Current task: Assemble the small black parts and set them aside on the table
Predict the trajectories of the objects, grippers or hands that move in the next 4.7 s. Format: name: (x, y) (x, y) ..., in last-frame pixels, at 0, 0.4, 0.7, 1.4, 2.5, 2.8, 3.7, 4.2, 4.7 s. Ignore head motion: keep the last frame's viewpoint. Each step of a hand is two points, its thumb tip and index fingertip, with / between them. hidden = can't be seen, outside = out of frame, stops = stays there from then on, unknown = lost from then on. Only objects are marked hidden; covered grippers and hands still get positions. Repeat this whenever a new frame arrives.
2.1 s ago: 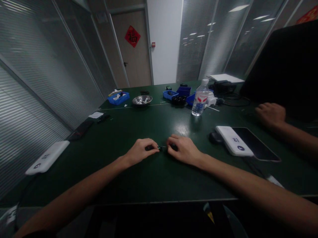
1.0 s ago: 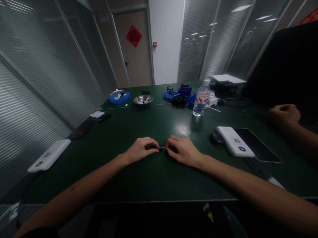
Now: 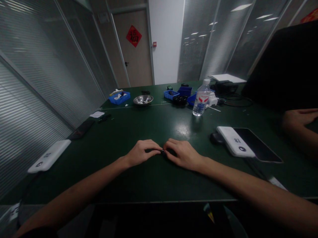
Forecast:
small black-handled tool with metal tip: (170, 151) (171, 150) (172, 149) (171, 148) (175, 144) stops
small black part: (157, 151) (157, 149) (157, 148) (154, 150) (158, 158) (157, 152) (97, 131) hidden hidden
left hand: (160, 154)/(164, 150) (160, 152)/(164, 149) (160, 151)/(163, 147) (159, 152)/(165, 147) (164, 162)/(168, 159) (162, 155)/(165, 151) (100, 131)/(102, 128) unknown
right hand: (167, 153)/(165, 151) (167, 152)/(165, 151) (167, 150)/(166, 150) (168, 149)/(167, 148) (172, 145)/(172, 145) stops

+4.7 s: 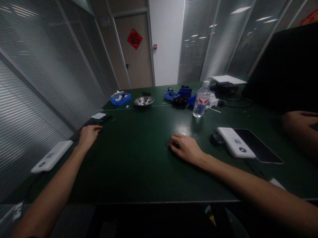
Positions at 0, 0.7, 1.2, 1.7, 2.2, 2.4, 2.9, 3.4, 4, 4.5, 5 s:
small black part: hidden hidden hidden hidden hidden hidden (103, 129) (105, 129) (106, 129) (105, 128) (146, 141)

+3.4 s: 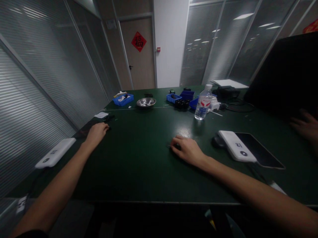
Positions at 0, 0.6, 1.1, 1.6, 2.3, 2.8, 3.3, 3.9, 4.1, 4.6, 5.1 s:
small black part: (108, 128) (108, 128) (107, 127) (148, 141) (156, 149) (158, 152) (159, 150) (157, 154) (157, 153) (152, 146) (107, 130)
left hand: (108, 129)/(110, 129) (108, 129)/(110, 129) (108, 129)/(109, 129) (147, 143)/(149, 141) (160, 153)/(163, 149) (161, 155)/(165, 152) (162, 152)/(165, 149) (160, 157)/(167, 147) (162, 159)/(164, 153) (153, 149)/(156, 145) (111, 132)/(112, 129)
right hand: (173, 147)/(172, 147) (173, 148)/(172, 147) (173, 148)/(173, 147) (171, 149)/(171, 149) (170, 152)/(171, 152) (169, 153)/(168, 153) (168, 150)/(168, 152) (170, 151)/(170, 151) (173, 147)/(173, 147) stops

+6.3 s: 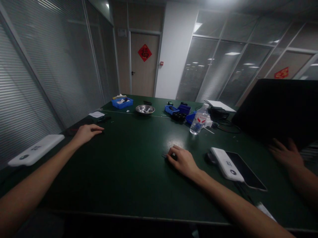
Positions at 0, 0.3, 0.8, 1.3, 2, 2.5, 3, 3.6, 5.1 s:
small black-handled tool with metal tip: (173, 157) (173, 156) (173, 156) (173, 157) (171, 158) (169, 161) (170, 161) (167, 166) (174, 157)
small black part: hidden hidden hidden (103, 130) (125, 138) (153, 158) (154, 160) (152, 163) (153, 168)
left hand: (103, 132)/(103, 129) (102, 132)/(103, 130) (101, 132)/(104, 131) (101, 133)/(106, 131) (124, 142)/(130, 134) (156, 163)/(160, 156) (157, 163)/(161, 160) (157, 167)/(162, 164) (157, 177)/(160, 172)
right hand: (169, 157)/(170, 157) (169, 157)/(170, 157) (169, 157)/(170, 157) (169, 157)/(170, 157) (168, 158)/(168, 158) (165, 162)/(165, 163) (165, 162)/(165, 163) (163, 166)/(163, 167) (170, 157)/(172, 158)

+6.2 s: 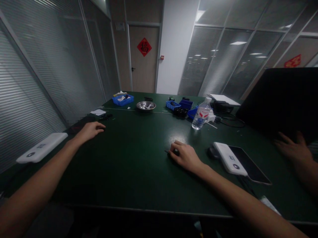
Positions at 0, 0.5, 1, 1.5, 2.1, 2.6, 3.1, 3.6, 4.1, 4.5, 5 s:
small black-handled tool with metal tip: (175, 152) (175, 152) (175, 152) (174, 153) (174, 153) (174, 151) (173, 154) stops
small black part: hidden hidden hidden hidden (101, 129) (133, 135) (154, 152) (155, 153) (156, 155) stops
left hand: (106, 131)/(106, 128) (103, 130)/(103, 128) (103, 130)/(102, 127) (101, 131)/(101, 129) (100, 130)/(102, 130) (132, 138)/(134, 137) (158, 155)/(159, 154) (159, 156)/(162, 154) (161, 158)/(165, 157) (163, 157)/(166, 155) (159, 158)/(167, 154)
right hand: (171, 152)/(172, 153) (171, 153)/(172, 153) (171, 153)/(173, 153) (171, 152)/(172, 153) (171, 153)/(172, 153) (170, 153)/(172, 153) (169, 156)/(170, 155) (168, 156)/(168, 156) (167, 158)/(166, 158) (167, 155)/(167, 157) (168, 156)/(168, 156)

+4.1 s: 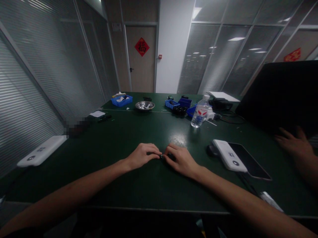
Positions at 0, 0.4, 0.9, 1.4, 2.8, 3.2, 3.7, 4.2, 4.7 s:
small black part: (156, 155) (157, 154) (155, 155) (157, 153) (157, 157) (154, 154) (98, 128) (97, 128) hidden
left hand: (160, 157)/(164, 156) (162, 157)/(165, 154) (158, 157)/(166, 153) (158, 159)/(164, 153) (160, 161)/(165, 160) (155, 156)/(160, 154) (103, 130)/(104, 128) (100, 129)/(101, 127) (99, 129)/(101, 127)
right hand: (166, 157)/(166, 157) (165, 154)/(167, 156) (167, 155)/(167, 155) (169, 153)/(170, 153) stops

